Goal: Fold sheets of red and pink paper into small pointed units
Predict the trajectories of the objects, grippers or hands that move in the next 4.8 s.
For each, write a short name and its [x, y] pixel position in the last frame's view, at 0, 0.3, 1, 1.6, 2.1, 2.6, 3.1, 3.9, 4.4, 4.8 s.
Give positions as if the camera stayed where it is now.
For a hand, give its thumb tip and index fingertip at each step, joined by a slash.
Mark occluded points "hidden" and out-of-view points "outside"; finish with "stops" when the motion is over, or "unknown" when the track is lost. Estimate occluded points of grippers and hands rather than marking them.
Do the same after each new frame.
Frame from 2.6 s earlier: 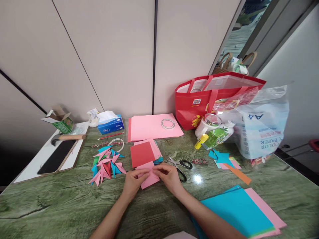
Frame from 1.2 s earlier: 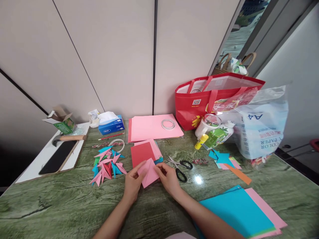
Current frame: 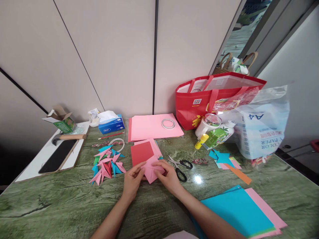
left hand: [147, 169]/[147, 161] [147, 170]/[147, 161] [146, 169]/[147, 163] [146, 169]/[146, 163] [149, 173]/[150, 165] [150, 173]/[150, 163] [148, 171]/[147, 165] [148, 171]/[147, 168] [149, 172]/[148, 165] [147, 170]/[147, 165]
right hand: [156, 171]/[152, 166] [155, 171]/[152, 167] [158, 171]/[150, 169] [153, 174]/[150, 173] [156, 170]/[152, 168] [156, 173]/[151, 167] [155, 173]/[152, 164] [154, 172]/[152, 168] stops

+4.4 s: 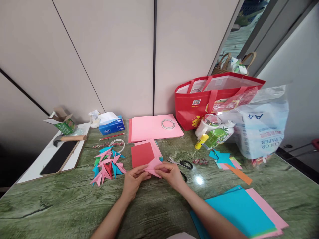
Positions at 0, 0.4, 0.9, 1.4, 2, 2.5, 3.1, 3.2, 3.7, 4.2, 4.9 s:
pink origami paper: [153, 167] [153, 167] [153, 167] [153, 167] [153, 168] [152, 170] [152, 168] [152, 168] [152, 168] [154, 176] [149, 177]
left hand: [149, 173]/[148, 166] [148, 171]/[148, 166] [147, 171]/[147, 166] [147, 171]/[148, 168] [150, 173]/[148, 169] [151, 175]/[150, 175] [150, 172]/[149, 170] [150, 173]/[149, 171] [150, 172]/[149, 170] [152, 175]/[151, 171] [150, 171]/[151, 175]
right hand: [155, 171]/[154, 170] [156, 171]/[154, 170] [156, 171]/[154, 169] [156, 171]/[154, 169] [156, 173]/[154, 170] [154, 174]/[153, 172] [154, 175]/[155, 163] [153, 176]/[156, 159] [154, 177]/[155, 158] [155, 173]/[153, 167] [155, 172]/[156, 175]

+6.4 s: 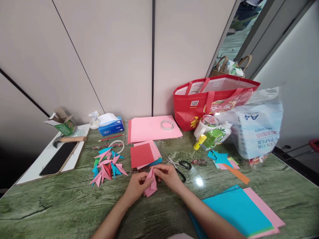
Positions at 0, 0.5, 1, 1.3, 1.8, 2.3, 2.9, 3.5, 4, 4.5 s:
pink origami paper: [151, 183] [151, 183] [153, 184] [153, 183] [154, 184] [149, 176] [148, 175] [148, 175] [155, 184] [157, 188]
left hand: [155, 179]/[154, 183] [156, 180]/[153, 187] [157, 182]/[155, 184] [156, 179]/[151, 176] [157, 183]/[153, 180] [152, 176]/[152, 173] [149, 174]/[148, 169] [151, 174]/[150, 175] [159, 183]/[154, 187] [161, 187]/[155, 191]
right hand: [153, 169]/[150, 169] [155, 170]/[153, 172] [154, 171]/[154, 171] [153, 175]/[152, 168] [153, 176]/[152, 168] [152, 175]/[152, 173] [153, 171]/[152, 171] [152, 176]/[151, 171] [155, 167]/[158, 177] [156, 167]/[161, 178]

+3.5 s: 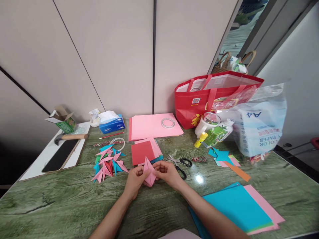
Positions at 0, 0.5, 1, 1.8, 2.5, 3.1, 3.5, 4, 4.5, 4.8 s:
pink origami paper: [149, 172] [155, 181] [158, 184] [159, 186] [151, 166] [149, 173] [150, 173] [151, 173] [151, 174] [152, 176]
left hand: [152, 171]/[151, 172] [159, 180]/[154, 184] [162, 184]/[155, 188] [165, 186]/[159, 189] [153, 171]/[152, 170] [148, 175]/[148, 171] [149, 170]/[147, 168] [149, 171]/[149, 168] [149, 171]/[151, 171] [150, 171]/[151, 171]
right hand: [153, 173]/[152, 169] [155, 165]/[158, 174] [156, 165]/[162, 176] [156, 165]/[158, 175] [155, 168]/[156, 165] [153, 173]/[153, 166] [152, 173]/[152, 169] [153, 171]/[153, 169] [154, 170]/[153, 171] [152, 173]/[150, 170]

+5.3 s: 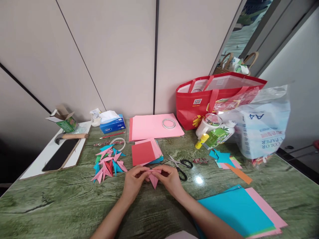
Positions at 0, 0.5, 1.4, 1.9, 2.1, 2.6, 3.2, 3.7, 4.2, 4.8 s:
pink origami paper: [153, 178] [154, 179] [151, 178] [148, 172] [150, 166] [152, 166] [152, 170] [148, 168] [146, 172] [146, 174]
left hand: [150, 172]/[151, 171] [151, 172]/[151, 177] [150, 173]/[153, 174] [153, 175]/[150, 165] [148, 168]/[144, 156] [150, 170]/[147, 165] [153, 173]/[149, 171] [149, 170]/[146, 165] [150, 171]/[151, 169] [148, 172]/[149, 169]

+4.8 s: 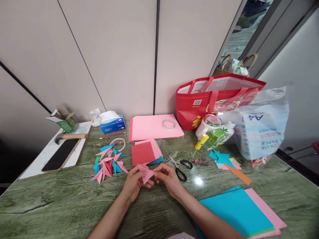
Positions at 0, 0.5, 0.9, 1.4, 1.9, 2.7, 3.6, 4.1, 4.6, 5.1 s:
pink origami paper: [146, 174] [148, 178] [149, 172] [146, 175] [150, 169] [152, 172] [153, 175] [153, 175] [154, 172] [155, 172]
left hand: [148, 173]/[149, 169] [151, 176]/[151, 176] [152, 173]/[152, 173] [152, 173]/[149, 179] [150, 170]/[152, 170] [150, 168]/[153, 173] [154, 172]/[150, 179] [153, 173]/[149, 178] [153, 173]/[152, 178] [153, 173]/[153, 179]
right hand: [154, 173]/[155, 173] [152, 172]/[156, 182] [153, 171]/[156, 179] [151, 175]/[152, 180] [154, 169]/[154, 172] [153, 171]/[152, 173] [152, 171]/[154, 177] [152, 176]/[150, 176] [153, 171]/[153, 172] [154, 170]/[153, 172]

